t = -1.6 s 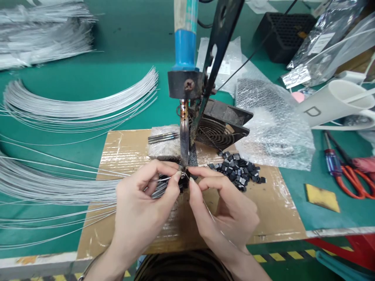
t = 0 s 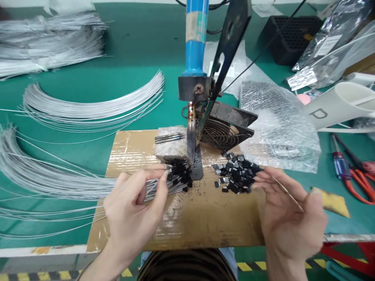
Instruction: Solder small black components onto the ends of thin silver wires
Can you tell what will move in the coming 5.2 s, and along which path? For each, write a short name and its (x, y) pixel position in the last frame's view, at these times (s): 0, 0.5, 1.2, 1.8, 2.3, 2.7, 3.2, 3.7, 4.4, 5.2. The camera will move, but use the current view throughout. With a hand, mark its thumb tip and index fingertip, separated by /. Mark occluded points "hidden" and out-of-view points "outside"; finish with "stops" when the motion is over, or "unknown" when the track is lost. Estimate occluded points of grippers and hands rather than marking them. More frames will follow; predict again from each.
short solder wire: (287, 193) (283, 194) (274, 191) (269, 193) (276, 194) (226, 229) (211, 233) (218, 227) (221, 210) (217, 215)
pair of thin silver wires: hidden hidden (82, 128) (76, 145) (62, 143) (77, 184) (87, 180) (86, 177) (89, 178) (92, 180)
left hand: (162, 178)/(165, 178) (131, 143)/(130, 143) (136, 108)/(131, 110) (147, 127)/(146, 126) (135, 127)/(136, 130) (136, 214)/(131, 222) (171, 227)/(166, 237) (178, 217)/(178, 225) (183, 198)/(179, 204) (182, 199)/(182, 210)
right hand: (320, 191)/(273, 175) (311, 189)/(267, 179) (293, 185)/(263, 181) (274, 182)/(255, 182) (294, 188)/(261, 184) (201, 220)/(196, 216) (175, 231)/(180, 238) (186, 216)/(189, 227) (198, 198)/(187, 197) (190, 205)/(188, 208)

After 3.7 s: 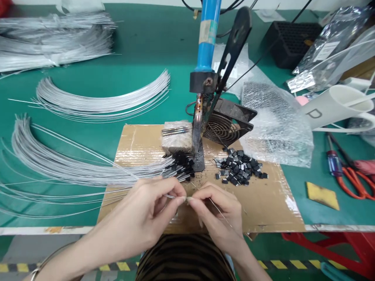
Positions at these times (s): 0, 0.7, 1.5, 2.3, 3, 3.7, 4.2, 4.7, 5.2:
short solder wire: (218, 209) (221, 194) (218, 198) (218, 196) stops
left hand: (182, 199)/(182, 208) (187, 184)/(183, 189) (186, 184)/(185, 194) (185, 187)/(184, 197) (188, 185)/(189, 195) (188, 189)/(186, 202) (187, 186)/(186, 197) (186, 188)/(186, 195) (188, 187)/(190, 194)
right hand: (189, 200)/(191, 210) (201, 184)/(190, 183) (194, 189)/(191, 192) (198, 186)/(193, 191) (202, 186)/(193, 184) (198, 187)/(194, 194) (201, 185)/(195, 191) stops

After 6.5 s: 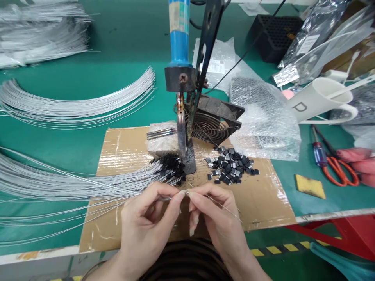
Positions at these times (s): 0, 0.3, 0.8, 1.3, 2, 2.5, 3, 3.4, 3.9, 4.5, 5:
short solder wire: (216, 202) (217, 200) (216, 201) (219, 204) (237, 207) (241, 210) (226, 203) (225, 203) (228, 206) (219, 204) (215, 193)
pair of thin silver wires: (82, 178) (83, 177) (84, 178) (88, 179) (90, 177) (89, 179) (91, 179) (93, 178) (93, 175) (90, 166) (89, 162)
small black component: hidden hidden hidden hidden (210, 178) (206, 187) (192, 189) (191, 193) (192, 188) (187, 173) (185, 164)
left hand: (178, 195)/(177, 201) (178, 198)/(178, 205) (179, 197)/(178, 200) (178, 193)/(178, 196) (180, 192)/(180, 195) (179, 192)/(180, 195) (181, 192)/(184, 197) (184, 194)/(187, 203) (182, 189)/(184, 197) (181, 174)/(180, 179) (179, 166)/(179, 170)
right hand: (191, 194)/(189, 200) (192, 195)/(191, 203) (194, 193)/(189, 198) (201, 192)/(194, 189) (213, 178)/(209, 178) (207, 186)/(206, 185) (195, 187)/(193, 187) (192, 187)/(190, 188) (218, 186)/(200, 173) (201, 185)/(205, 195) (196, 176)/(202, 186)

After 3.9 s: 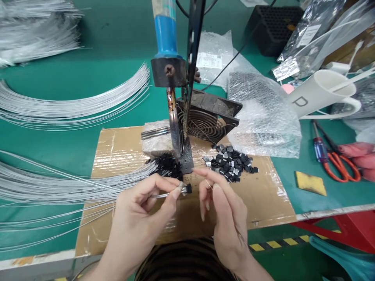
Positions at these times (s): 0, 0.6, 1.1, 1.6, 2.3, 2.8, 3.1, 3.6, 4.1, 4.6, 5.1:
short solder wire: (225, 208) (216, 206) (211, 194) (211, 192) (211, 193) (210, 193) (210, 193) (210, 194) stops
pair of thin silver wires: (81, 180) (77, 170) (77, 166) (76, 164) (73, 165) (72, 164) (72, 165) (71, 164) (69, 164) stops
small black component: (189, 189) (184, 174) (181, 165) stops
left hand: (179, 190)/(180, 199) (177, 174)/(176, 180) (175, 167)/(174, 171) (172, 165)/(172, 170) stops
right hand: (215, 186)/(196, 174) (197, 186)/(202, 197) (192, 177)/(198, 187) (192, 174)/(199, 186) (192, 174)/(198, 186) (192, 174)/(198, 186) (192, 175)/(196, 186) (192, 175)/(194, 186) (191, 176)/(194, 187) stops

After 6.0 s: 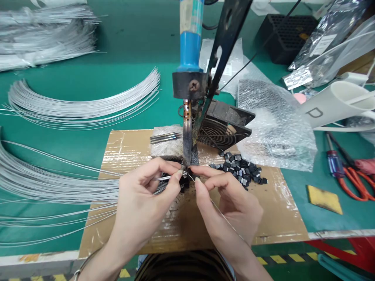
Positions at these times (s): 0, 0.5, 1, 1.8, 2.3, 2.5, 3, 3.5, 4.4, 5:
short solder wire: (217, 209) (217, 209) (217, 209) (275, 205) (289, 194) (286, 190) (279, 188) (278, 190) (278, 199) (272, 198)
pair of thin silver wires: hidden hidden hidden hidden hidden hidden (61, 127) (14, 128) (53, 139) (10, 135)
left hand: (180, 173)/(181, 180) (180, 174)/(182, 181) (179, 174)/(183, 180) (161, 181)/(166, 181) (128, 121)/(126, 121) (141, 112)/(136, 113) (126, 98)/(118, 100) (111, 112)/(108, 118) (122, 114)/(121, 118) (98, 111)/(102, 116)
right hand: (197, 184)/(199, 195) (196, 185)/(198, 193) (196, 184)/(198, 192) (258, 175)/(251, 178) (317, 192)/(278, 178) (311, 188)/(277, 178) (296, 181)/(270, 179) (296, 183)/(267, 180) (284, 185)/(258, 188) (276, 184)/(254, 186)

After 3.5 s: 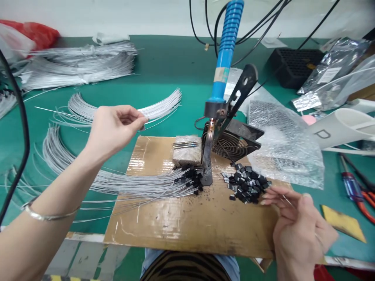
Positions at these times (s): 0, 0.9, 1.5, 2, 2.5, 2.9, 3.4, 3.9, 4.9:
short solder wire: (289, 201) (288, 210) (283, 209) (234, 223) (227, 227) (229, 222) (235, 213) (232, 213) (230, 209)
pair of thin silver wires: (94, 127) (104, 137) (87, 132) (117, 164) (120, 169) (125, 168) (130, 167) stops
left hand: (149, 121)/(145, 125) (152, 123)/(150, 126) (139, 120)/(139, 123) (163, 191)/(155, 200) (173, 196)/(168, 203) (201, 201)/(194, 218) (199, 195)/(195, 203) (199, 195)/(196, 203) (202, 198)/(197, 208)
right hand: (305, 195)/(278, 191) (293, 196)/(269, 198) (286, 195)/(264, 196) (216, 210)/(209, 222) (205, 207)/(205, 222) (216, 201)/(214, 219) (221, 195)/(208, 195) (209, 200)/(203, 194) (211, 200)/(206, 206)

